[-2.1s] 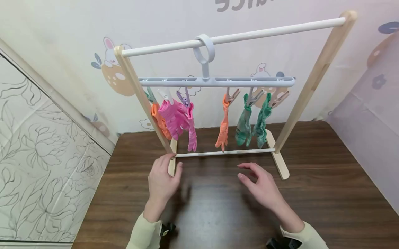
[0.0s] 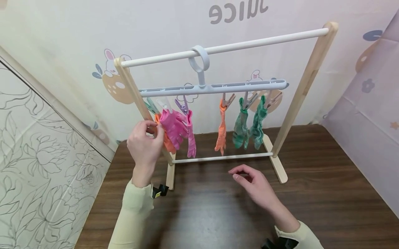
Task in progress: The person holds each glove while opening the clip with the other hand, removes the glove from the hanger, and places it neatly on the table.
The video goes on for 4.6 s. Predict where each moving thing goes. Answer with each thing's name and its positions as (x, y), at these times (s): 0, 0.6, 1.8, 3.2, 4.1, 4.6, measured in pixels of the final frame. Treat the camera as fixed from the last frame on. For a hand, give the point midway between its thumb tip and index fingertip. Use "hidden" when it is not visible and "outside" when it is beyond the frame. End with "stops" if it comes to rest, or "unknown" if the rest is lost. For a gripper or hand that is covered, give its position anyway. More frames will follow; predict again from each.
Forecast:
orange glove: (165, 136) (174, 139) (170, 147) (179, 163) (172, 148) (170, 155)
left hand: (162, 125) (172, 126) (168, 138) (178, 158) (177, 159) (173, 160)
right hand: (238, 175) (238, 174) (213, 151) (173, 143) (166, 138) (166, 139)

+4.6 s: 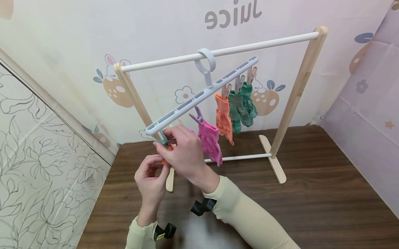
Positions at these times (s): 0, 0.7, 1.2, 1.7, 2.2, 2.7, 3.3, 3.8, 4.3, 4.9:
orange glove: (168, 156) (173, 171) (172, 175) (169, 180) (172, 195) (174, 206) (177, 208) stops
left hand: (171, 161) (169, 163) (166, 166) (161, 173) (165, 186) (166, 187) (170, 190) (171, 192) (172, 183) (185, 165)

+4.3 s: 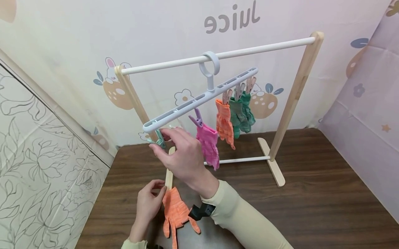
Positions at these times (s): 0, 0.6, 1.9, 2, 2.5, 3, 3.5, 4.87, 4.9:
pink glove: hidden hidden (178, 143) (178, 143) (181, 149) (181, 155) stops
left hand: (170, 186) (184, 167) (183, 149) (183, 149) (186, 155) (186, 159) stops
right hand: (160, 139) (160, 139) (190, 129) (188, 128) (182, 127) (179, 127) (181, 125) stops

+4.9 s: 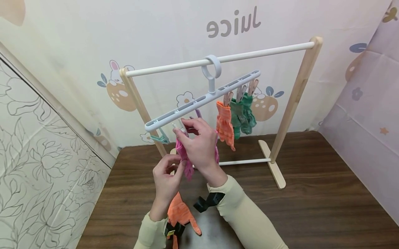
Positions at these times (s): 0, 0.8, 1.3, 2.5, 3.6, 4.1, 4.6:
pink glove: (185, 158) (185, 161) (188, 175) (185, 189) (188, 200) (191, 201) (195, 205)
left hand: (189, 160) (188, 164) (187, 168) (185, 183) (190, 191) (194, 194) (193, 197)

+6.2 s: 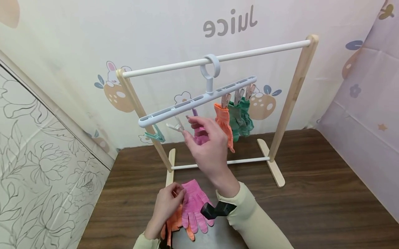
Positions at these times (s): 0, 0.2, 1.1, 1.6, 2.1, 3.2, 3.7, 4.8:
pink glove: (201, 137) (201, 137) (201, 137) (201, 137) (201, 137) (195, 149) stops
left hand: (190, 192) (190, 191) (193, 189) (194, 176) (198, 162) (207, 153) (204, 154) (202, 152)
right hand: (192, 126) (197, 122) (193, 113) (194, 115) (195, 117) (197, 119) (198, 119) (196, 115)

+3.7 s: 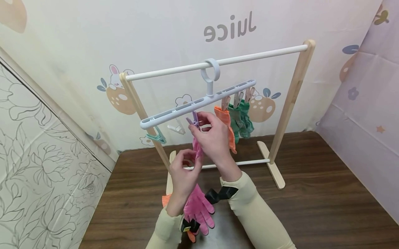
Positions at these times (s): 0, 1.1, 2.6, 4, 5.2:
pink glove: (198, 149) (196, 150) (199, 166) (217, 195) (209, 205)
left hand: (204, 155) (202, 154) (200, 166) (220, 186) (207, 196)

